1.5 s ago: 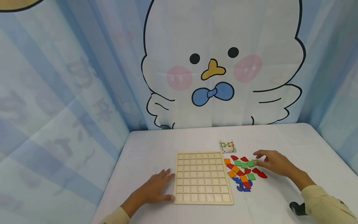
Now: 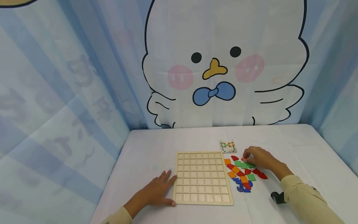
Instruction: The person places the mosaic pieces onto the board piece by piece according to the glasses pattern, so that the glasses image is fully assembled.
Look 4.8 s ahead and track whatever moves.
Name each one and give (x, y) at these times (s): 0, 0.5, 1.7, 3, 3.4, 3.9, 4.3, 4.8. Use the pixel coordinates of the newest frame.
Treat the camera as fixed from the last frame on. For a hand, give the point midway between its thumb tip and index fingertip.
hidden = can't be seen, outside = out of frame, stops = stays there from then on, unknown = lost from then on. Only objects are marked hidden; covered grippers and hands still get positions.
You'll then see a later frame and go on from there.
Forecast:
red quarter-circle tile: (244, 160) (244, 158) (238, 160) (228, 163) (224, 163) (220, 159) stops
right hand: (244, 161) (242, 160) (232, 164) (225, 164) (223, 162) (220, 160) stops

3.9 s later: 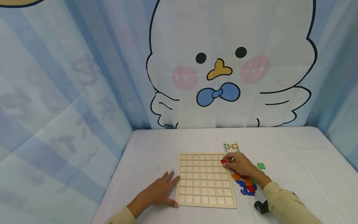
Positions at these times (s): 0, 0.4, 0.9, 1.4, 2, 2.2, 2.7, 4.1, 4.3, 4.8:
right hand: (223, 162) (222, 163) (222, 163) (222, 163) (223, 162) (226, 160) (234, 160) (230, 163) (230, 162) (228, 160)

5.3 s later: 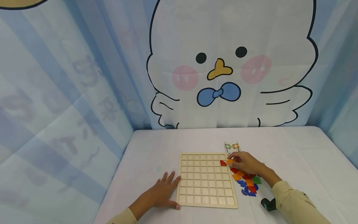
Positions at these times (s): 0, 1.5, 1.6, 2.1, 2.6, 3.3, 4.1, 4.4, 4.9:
orange square tile: (230, 162) (222, 163) (222, 163) (220, 163) (217, 163) stops
right hand: (228, 162) (222, 162) (222, 162) (221, 162) (218, 163) (217, 163) (217, 162) (220, 157) (231, 166)

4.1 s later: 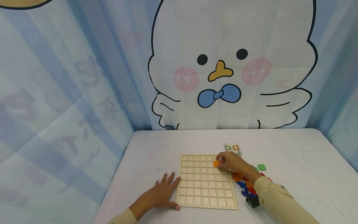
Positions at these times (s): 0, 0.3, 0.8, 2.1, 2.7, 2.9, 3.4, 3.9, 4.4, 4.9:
red quarter-circle tile: hidden (234, 171) (234, 171) (234, 171) (232, 168) (231, 168) (227, 165) (221, 165) (216, 165) (213, 164)
right hand: (217, 163) (220, 158) (231, 167) (233, 173) (232, 171) (229, 169) (225, 166) (220, 166) (217, 164) (213, 163)

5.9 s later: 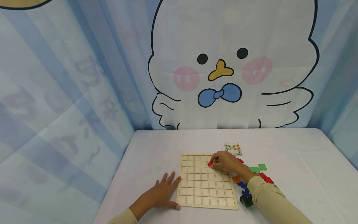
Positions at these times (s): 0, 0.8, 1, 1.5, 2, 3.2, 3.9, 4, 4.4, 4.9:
orange square tile: hidden hidden hidden (242, 175) (242, 174) (242, 174) (237, 169) (236, 169) (229, 169) (223, 169)
right hand: (212, 164) (212, 163) (212, 159) (228, 164) (239, 174) (239, 174) (234, 171) (233, 171) (227, 169) (222, 170)

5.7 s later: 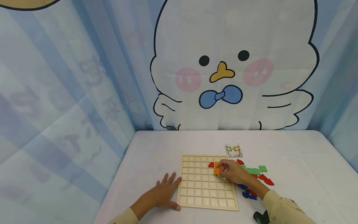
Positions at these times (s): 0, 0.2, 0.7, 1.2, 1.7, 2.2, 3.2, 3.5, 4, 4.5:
right hand: (217, 171) (216, 170) (213, 170) (212, 170) (212, 171) (213, 171) (238, 161) (239, 161) (237, 161) (235, 161)

